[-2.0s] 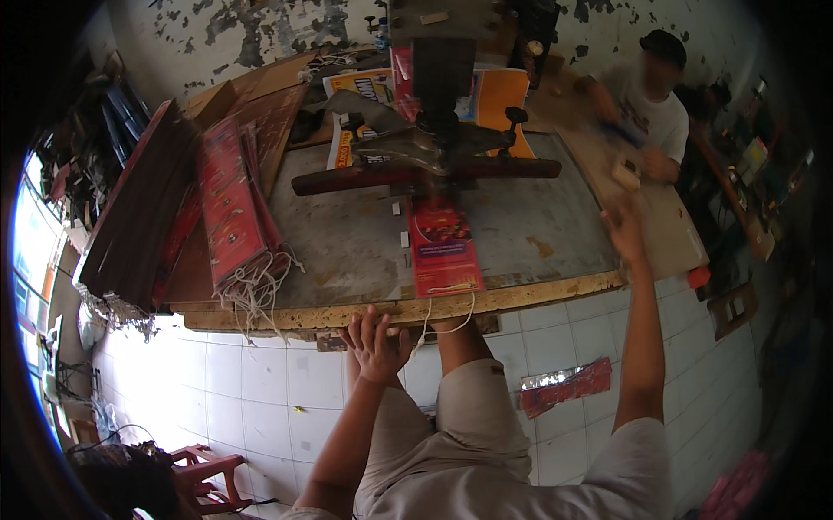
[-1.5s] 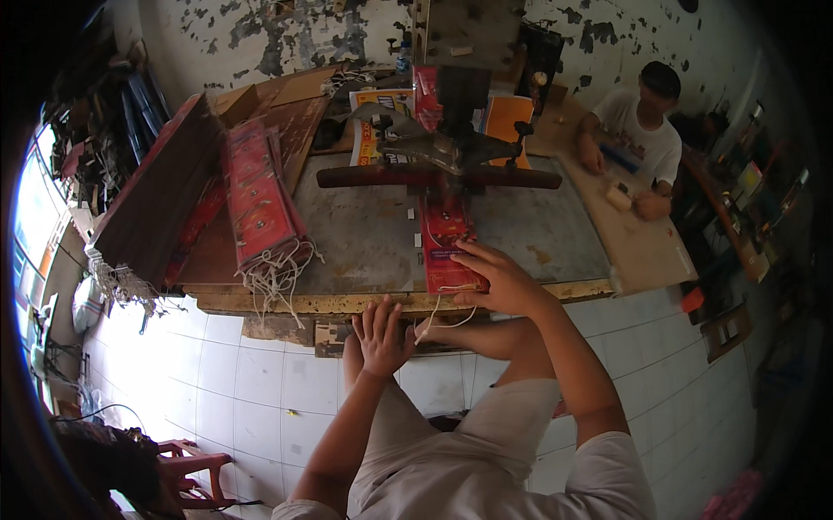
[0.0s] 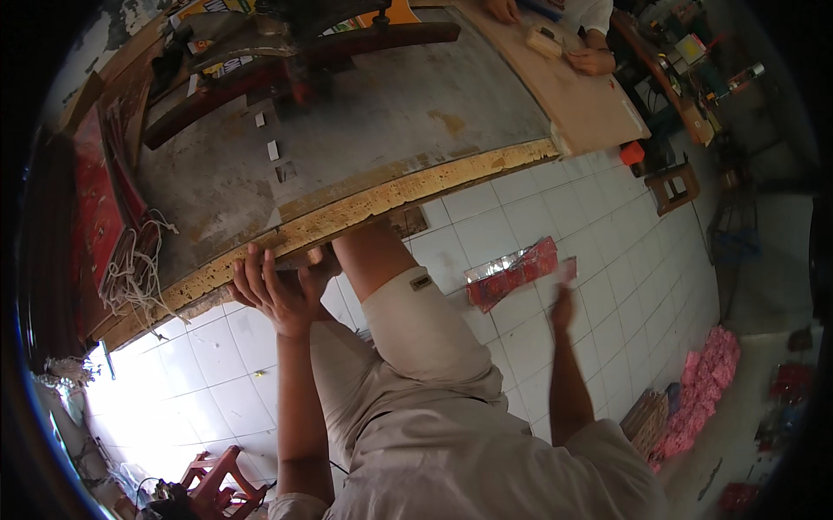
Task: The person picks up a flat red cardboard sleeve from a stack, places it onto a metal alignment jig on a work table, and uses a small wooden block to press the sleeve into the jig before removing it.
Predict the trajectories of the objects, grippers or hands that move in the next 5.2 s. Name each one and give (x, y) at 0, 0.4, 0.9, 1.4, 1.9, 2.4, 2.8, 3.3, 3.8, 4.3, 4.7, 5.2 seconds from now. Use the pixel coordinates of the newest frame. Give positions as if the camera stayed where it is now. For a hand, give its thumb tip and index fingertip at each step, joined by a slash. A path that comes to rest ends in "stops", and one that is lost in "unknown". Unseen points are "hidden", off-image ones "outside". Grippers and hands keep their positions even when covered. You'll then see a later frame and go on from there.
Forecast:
long red printed cardboard sleeve: (94, 201) (94, 201) (94, 201) (63, 196) (81, 208) (63, 196) hidden (296, 499) (456, 256) (383, 250) (376, 260) (376, 262)
left hand: (298, 265)/(262, 248) (114, 310)/(86, 293) (116, 271)/(94, 247) (62, 266)/(56, 255) (58, 274)/(50, 273) (58, 237)/(65, 252) unknown
right hand: (559, 290)/(559, 283) (458, 317)/(456, 314) (460, 299)/(457, 293) (456, 256)/(451, 248) (340, 321)/(324, 305) (380, 335)/(368, 321) (392, 335)/(376, 310) (384, 420)/(323, 362) (520, 320)/(517, 275) (423, 281)/(421, 225) (414, 290)/(413, 233) (416, 294)/(413, 236)

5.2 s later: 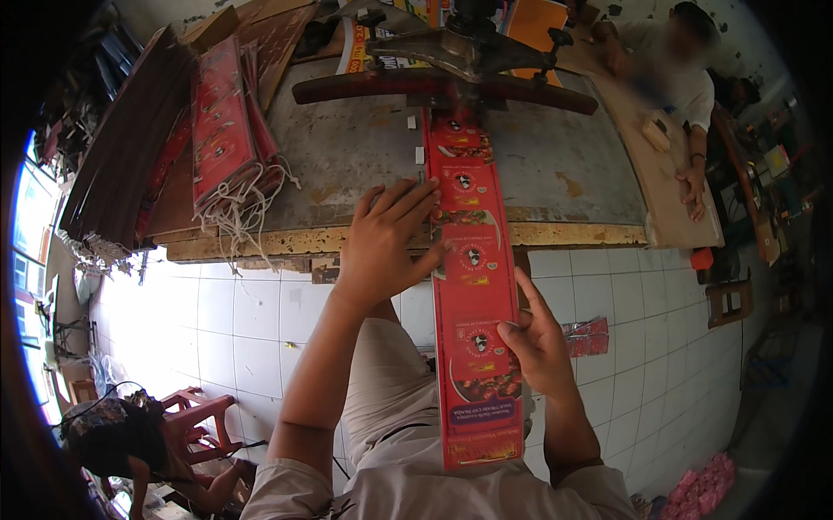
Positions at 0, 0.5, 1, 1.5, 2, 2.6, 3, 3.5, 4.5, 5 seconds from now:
small wooden block: (656, 134) (656, 134) (656, 134) (656, 134) (656, 134) (659, 133) (647, 142) (487, 218) (452, 138) (448, 137)
left hand: (442, 244)/(432, 196) (440, 236)/(430, 190) (440, 236)/(431, 190) (439, 238)/(430, 191) (438, 239)/(432, 190) (420, 245)/(431, 212) (439, 253)/(435, 207) (437, 246)/(430, 202) (441, 254)/(433, 207) (431, 228)/(431, 191)
right hand: (500, 325)/(513, 275) (502, 212)/(504, 178) (502, 212)/(504, 177) (502, 214)/(504, 179) (500, 215)/(503, 179) (637, 144)/(647, 127) (644, 149)/(647, 134) (506, 268)/(495, 230) (466, 172)/(463, 146) (466, 169)/(465, 145)

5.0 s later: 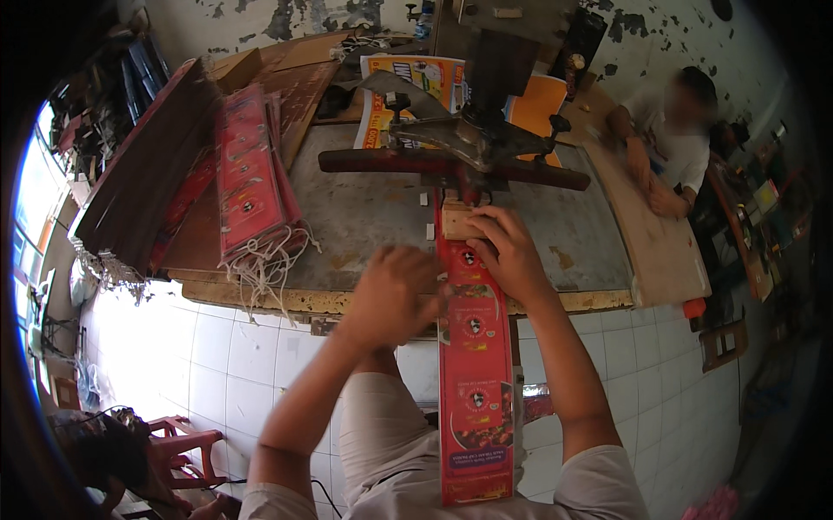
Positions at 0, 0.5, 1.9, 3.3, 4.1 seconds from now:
long red printed cardboard sleeve: (474, 341) (473, 339) (473, 339) (477, 326) (472, 310)
small wooden block: (461, 221) (462, 224) (648, 220) (651, 227) (651, 227)
left hand: (438, 297)/(440, 263) (416, 226)/(435, 195) (384, 323)/(366, 306) (448, 334)/(446, 301) (440, 313)/(441, 272)
right hand: (471, 244)/(472, 222) (472, 241)/(473, 221) (638, 241)/(650, 224) (502, 365)/(513, 325) (491, 293)/(497, 265)

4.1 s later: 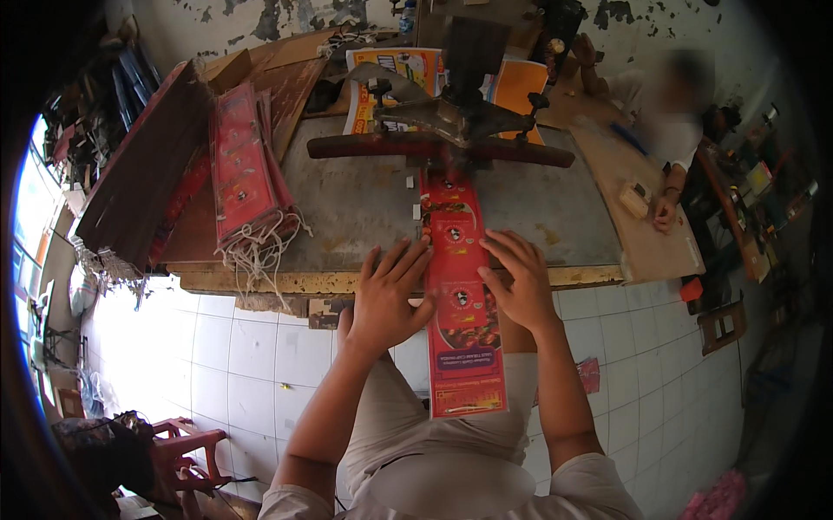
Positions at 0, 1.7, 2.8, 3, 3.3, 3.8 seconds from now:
small wooden block: (634, 199) (568, 225) (451, 196) stops
right hand: (480, 270)/(485, 242) (576, 270)/(576, 240) (452, 226)/(451, 203) stops

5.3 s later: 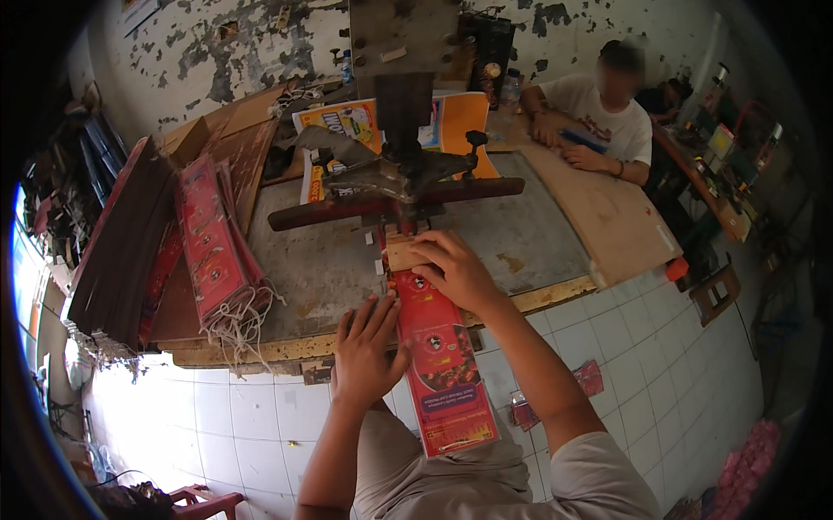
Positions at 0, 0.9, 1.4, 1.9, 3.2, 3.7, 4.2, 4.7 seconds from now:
long red printed cardboard sleeve: (433, 335) (439, 333) (435, 329) (435, 329) (435, 329) (429, 302) stops
small wooden block: (407, 252) (420, 273) (601, 209) stops
left hand: (405, 343)/(397, 303) (399, 350)/(392, 318) (398, 353)/(388, 332) (393, 356)/(385, 333) (405, 363)/(388, 331) (428, 368)/(409, 329) (418, 349)/(401, 312) (417, 352)/(401, 315)
right hand: (417, 270)/(415, 248) (446, 306)/(437, 281) (603, 217)/(607, 201) (602, 223)/(608, 204) (497, 415)/(491, 348) (462, 428)/(468, 358) (446, 390)/(451, 316) (445, 391)/(452, 319)

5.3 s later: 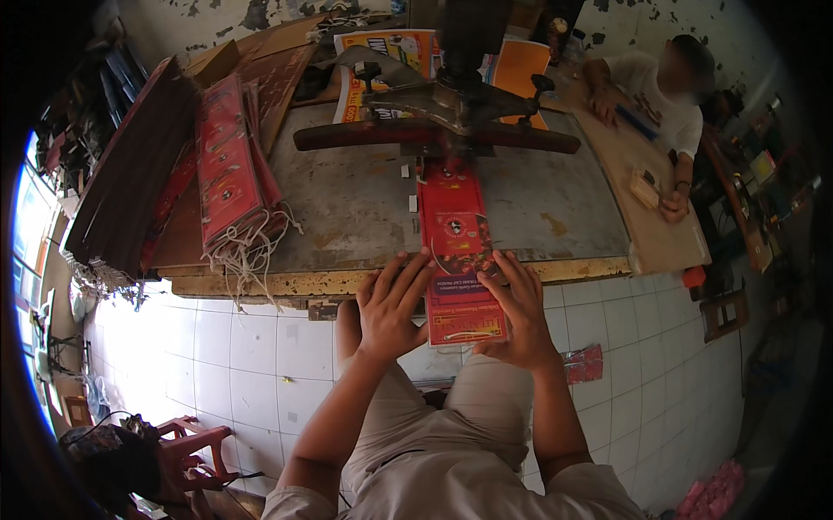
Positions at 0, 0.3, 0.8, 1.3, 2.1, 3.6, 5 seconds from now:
long red printed cardboard sleeve: (458, 247) (458, 246) (462, 244) (455, 245) (458, 253) (459, 250) (448, 261)
small wooden block: (646, 187) (646, 187) (651, 186) (628, 193) (447, 195) stops
left hand: (442, 305)/(429, 262) (444, 306)/(428, 262) (443, 309)/(433, 261) (434, 300)/(441, 259) (428, 298)/(441, 257) (429, 297)/(441, 268) (425, 288)/(434, 264)
right hand: (463, 352)/(481, 276) (463, 353)/(481, 276) (634, 205)/(644, 187) (626, 209)/(628, 189) (451, 222)/(441, 193) (460, 217)/(477, 186) (447, 220)/(475, 183)

